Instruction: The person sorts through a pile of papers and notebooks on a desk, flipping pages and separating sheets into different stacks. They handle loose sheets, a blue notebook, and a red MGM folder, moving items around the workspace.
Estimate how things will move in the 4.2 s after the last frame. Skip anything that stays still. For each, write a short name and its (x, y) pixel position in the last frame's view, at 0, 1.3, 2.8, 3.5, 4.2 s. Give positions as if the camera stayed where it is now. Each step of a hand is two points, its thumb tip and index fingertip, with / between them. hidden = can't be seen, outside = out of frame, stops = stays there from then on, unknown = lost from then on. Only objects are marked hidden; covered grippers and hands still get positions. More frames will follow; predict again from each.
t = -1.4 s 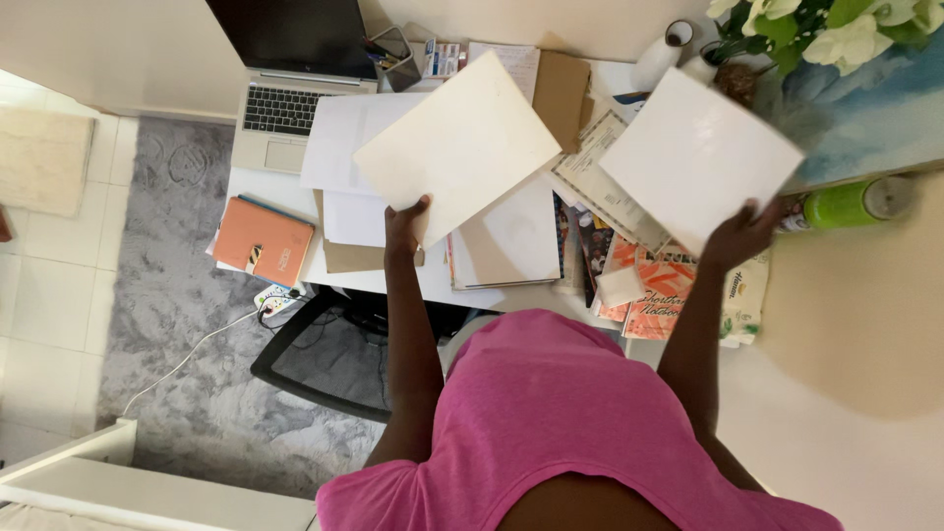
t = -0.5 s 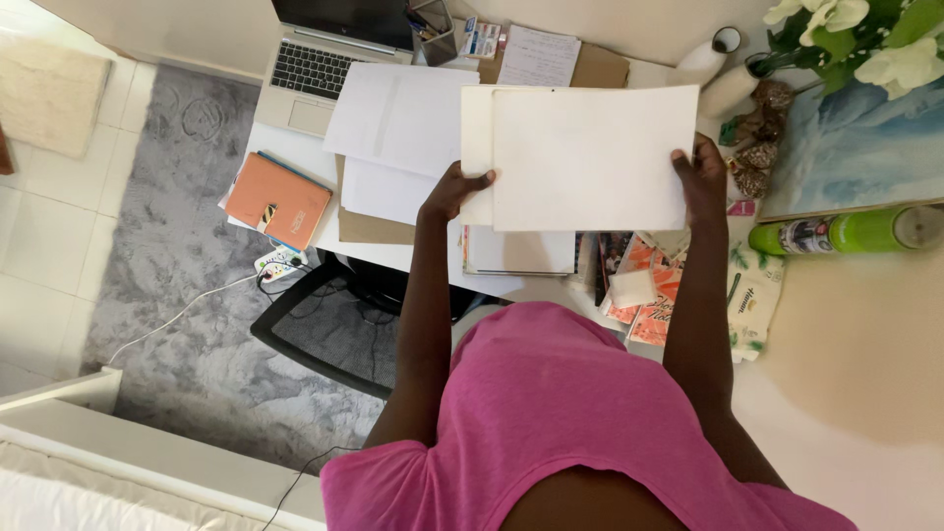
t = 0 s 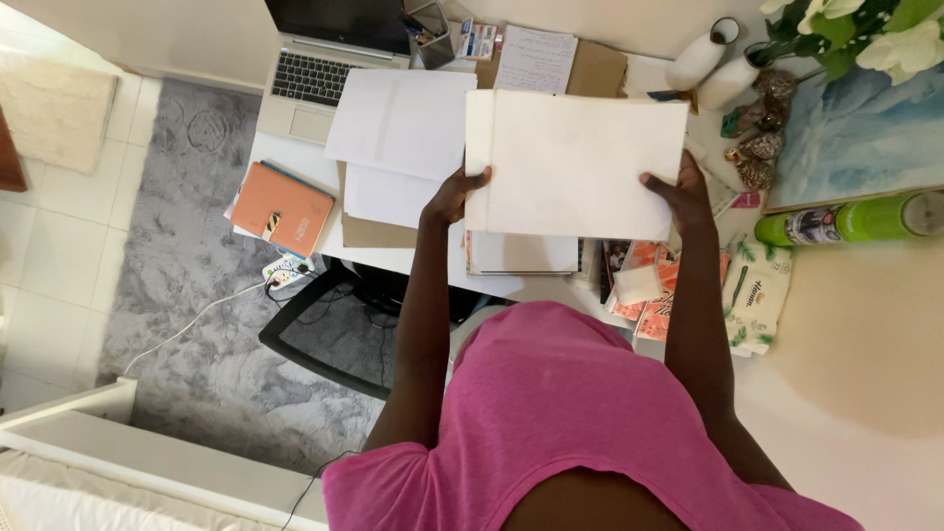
bunch of cream paper sheets: (481, 156) (484, 218) (487, 206) (524, 198) (534, 202)
stiff glossy white sheet: (586, 165) (515, 76) (283, 207) stops
laminated bordered certificate: (711, 189) (711, 189) (711, 189) (659, 156) (726, 163)
left hand: (490, 170)/(494, 159) (446, 237)/(444, 229) (435, 218)/(421, 204) (473, 209)/(464, 193) (481, 212)/(474, 198)
right hand: (643, 179)/(657, 147) (559, 127)/(571, 99) (360, 230)/(361, 218) (640, 207)/(678, 180) (781, 173)/(785, 168)

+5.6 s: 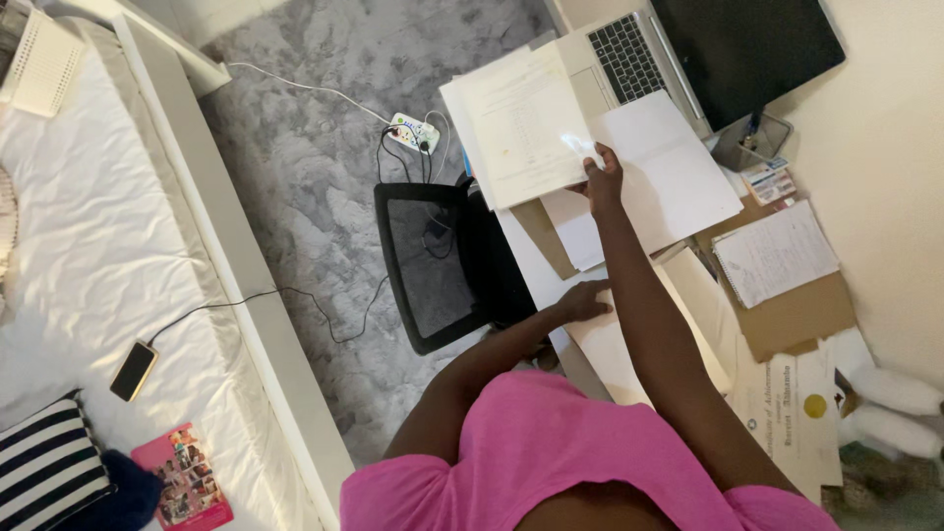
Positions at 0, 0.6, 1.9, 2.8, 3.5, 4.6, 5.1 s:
bunch of cream paper sheets: (627, 336) (532, 263) (501, 292) (684, 394) (612, 345) (455, 300) (524, 306)
laminated bordered certificate: (528, 125) (525, 112) (502, 133) (502, 133) (502, 133) hidden hidden
cream certificate with gold seal: (789, 417) (789, 417) (789, 417) (803, 457) (778, 232) (487, 140) (501, 138)
left hand: (612, 310)/(619, 278) (483, 224)/(485, 199) (463, 242)/(475, 222) (660, 321)/(683, 308) (571, 298)/(590, 283) (410, 287)/(421, 269) (483, 274)/(499, 263)
right hand: (586, 159)/(590, 142) (579, 138)/(582, 123) (584, 208)/(596, 191) (720, 447)/(734, 446) (842, 261)/(844, 246) (529, 134)/(544, 117) (597, 182)/(598, 174)

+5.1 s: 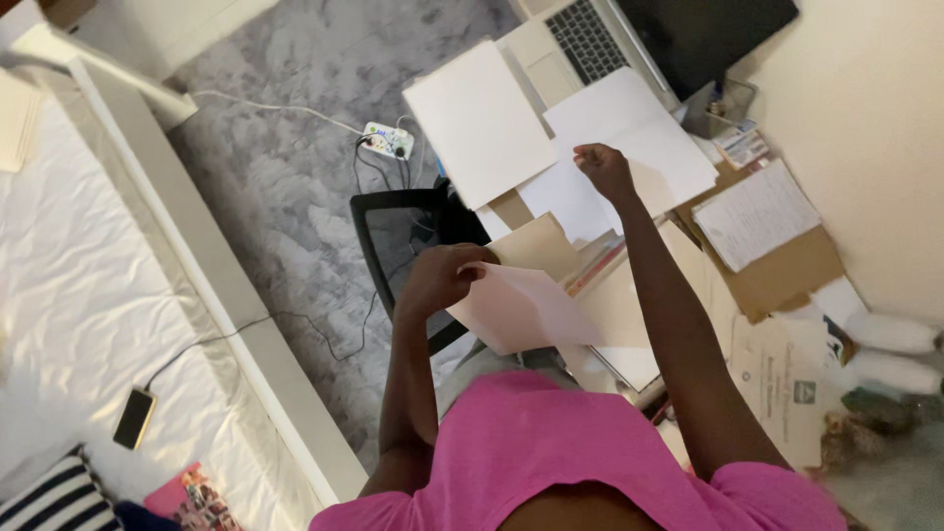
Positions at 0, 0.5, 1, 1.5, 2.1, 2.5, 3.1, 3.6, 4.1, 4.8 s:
bunch of cream paper sheets: (524, 298) (657, 347) (709, 367) (714, 373) (673, 346) (568, 277) (523, 245) (571, 252) (653, 316) (686, 351)
cream participation certificate: (782, 386) (782, 386) (784, 385) (817, 381) (811, 194) (552, 81) (488, 101) (493, 114) stops
white certificate with blue and gold design: hidden hidden hidden (788, 350) (788, 350) (788, 350) (788, 350) (788, 350) (804, 365) (904, 366)
left hand: (478, 273)/(492, 260) (619, 293)/(639, 288) (687, 307)/(707, 302) (692, 313)/(714, 309) (629, 299)/(649, 295) (516, 262)/(532, 247) (470, 243)/(479, 227) (522, 228)/(531, 215) (612, 268)/(632, 263) (661, 291)/(680, 288)
right hand: (576, 159)/(576, 150) (712, 284)/(715, 275) (701, 394)/(759, 384) (803, 434)/(810, 425) (855, 248)/(866, 232) (612, 88)/(616, 62) (533, 108)/(541, 87) (636, 166)/(641, 151) (735, 352)/(759, 348) (910, 428)/(933, 414)

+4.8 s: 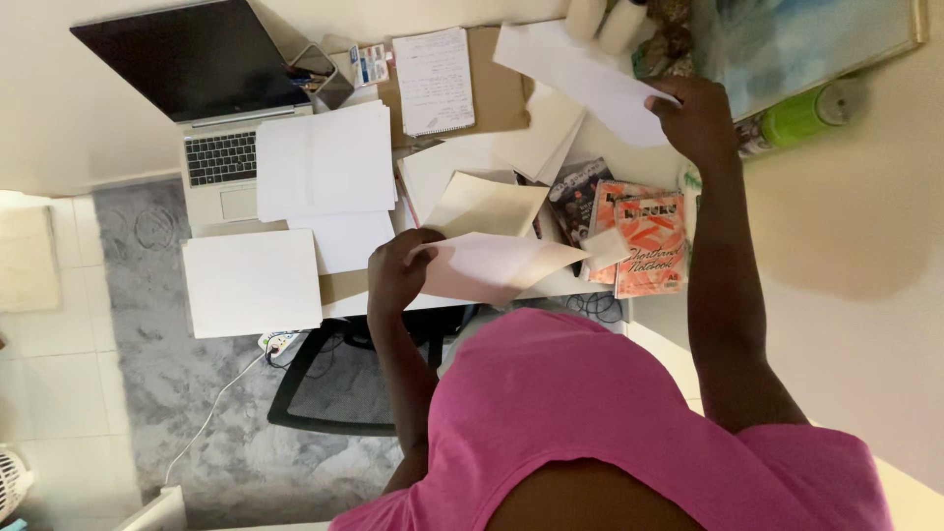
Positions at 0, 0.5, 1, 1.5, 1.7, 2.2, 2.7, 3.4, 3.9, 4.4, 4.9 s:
bunch of cream paper sheets: (494, 254) (471, 276) (385, 352) (341, 377) (338, 374) (335, 344) (415, 273) (510, 181) (497, 196) (495, 188) (481, 191)
white certificate with blue and gold design: (587, 81) (372, 63) (230, 251) (255, 286) (251, 295) (256, 282) stops
left hand: (430, 251)/(434, 235) (406, 285)/(404, 273) (348, 394)/(340, 382) (320, 426)/(306, 415) (314, 423)/(302, 411) (300, 383)/(292, 371) (355, 295)/(354, 282) (449, 190)/(427, 160) (443, 226)/(445, 207) (447, 200)/(434, 186) (438, 206)/(418, 192)
right hand: (645, 100)/(640, 77) (477, 80)/(452, 58) (236, 203)/(216, 194) (272, 254)/(255, 233) (276, 275)/(244, 252) (285, 276)/(251, 252) (430, 155)/(423, 124) (580, 171)/(565, 156) (561, 190)/(551, 169) (549, 183)/(548, 167) (530, 175)/(535, 161)

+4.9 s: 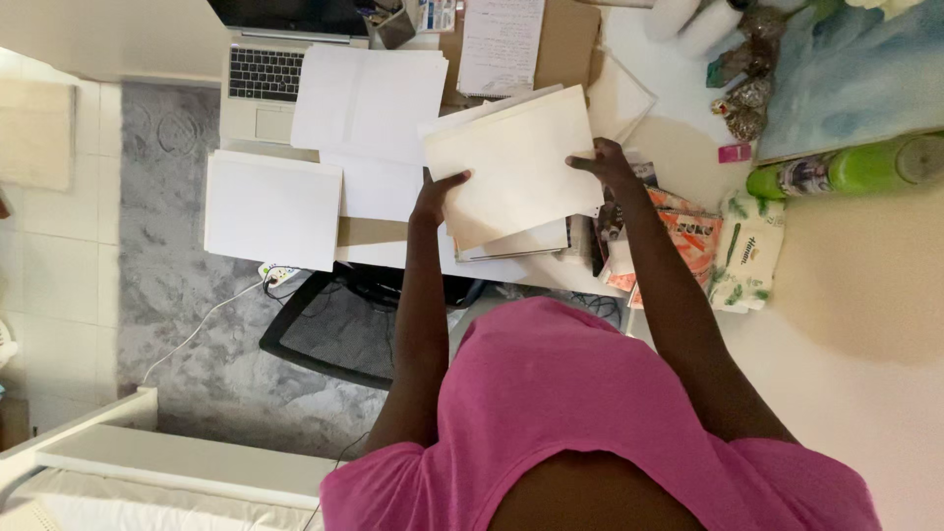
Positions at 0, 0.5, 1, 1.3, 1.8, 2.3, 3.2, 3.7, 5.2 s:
bunch of cream paper sheets: (515, 170) (511, 173) (511, 203) (517, 190) (531, 174) (528, 156) (515, 152) (524, 168) (532, 145)
left hand: (467, 176)/(450, 157) (464, 187)/(464, 175) (465, 193)/(459, 178) (463, 190)/(452, 161) (456, 169)/(459, 124) (463, 156)/(459, 147) (467, 165)/(461, 151) (475, 185)/(467, 176) (487, 175)/(482, 159)
right hand: (569, 163)/(577, 149) (595, 158)/(617, 144) (580, 161)/(585, 160) (581, 176)/(595, 142) (618, 195)/(616, 114) (583, 164)/(592, 143) (570, 166)/(580, 149) (569, 177)/(575, 161) (581, 196)/(596, 177)

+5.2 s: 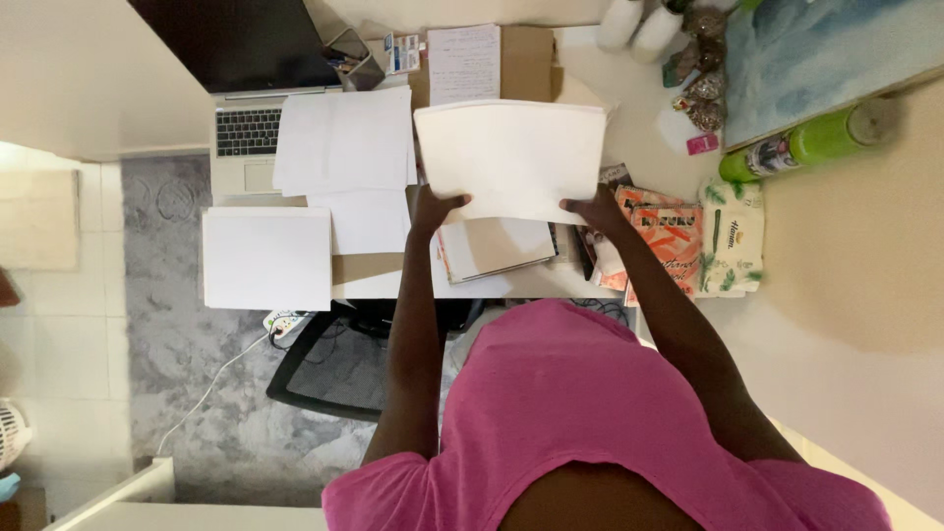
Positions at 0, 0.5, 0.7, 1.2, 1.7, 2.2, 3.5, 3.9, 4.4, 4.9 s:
bunch of cream paper sheets: (509, 161) (700, 146) (699, 130) (703, 107) (715, 113) (657, 145) stops
bunch of white paper sheets: (578, 89) (578, 89) (578, 89) (578, 89) (578, 89) (578, 89) (563, 108) (569, 101) (625, 72) (537, 76)
left hand: (469, 194)/(462, 179) (516, 150)/(514, 144) (526, 161)/(523, 152) (564, 243)/(569, 198) (560, 241)/(559, 209) (540, 205)/(536, 198) (459, 185)/(459, 186) (483, 194)/(481, 194) (568, 158)/(534, 99) (487, 126)/(509, 96)
right hand: (561, 202)/(573, 183) (653, 202)/(667, 188) (653, 185)/(666, 177) (657, 178)/(667, 168) (665, 182)/(676, 173) (648, 212)/(646, 210) (560, 119)/(563, 124) (564, 123)/(565, 125) (658, 76)/(676, 18) (610, 114)/(610, 50)

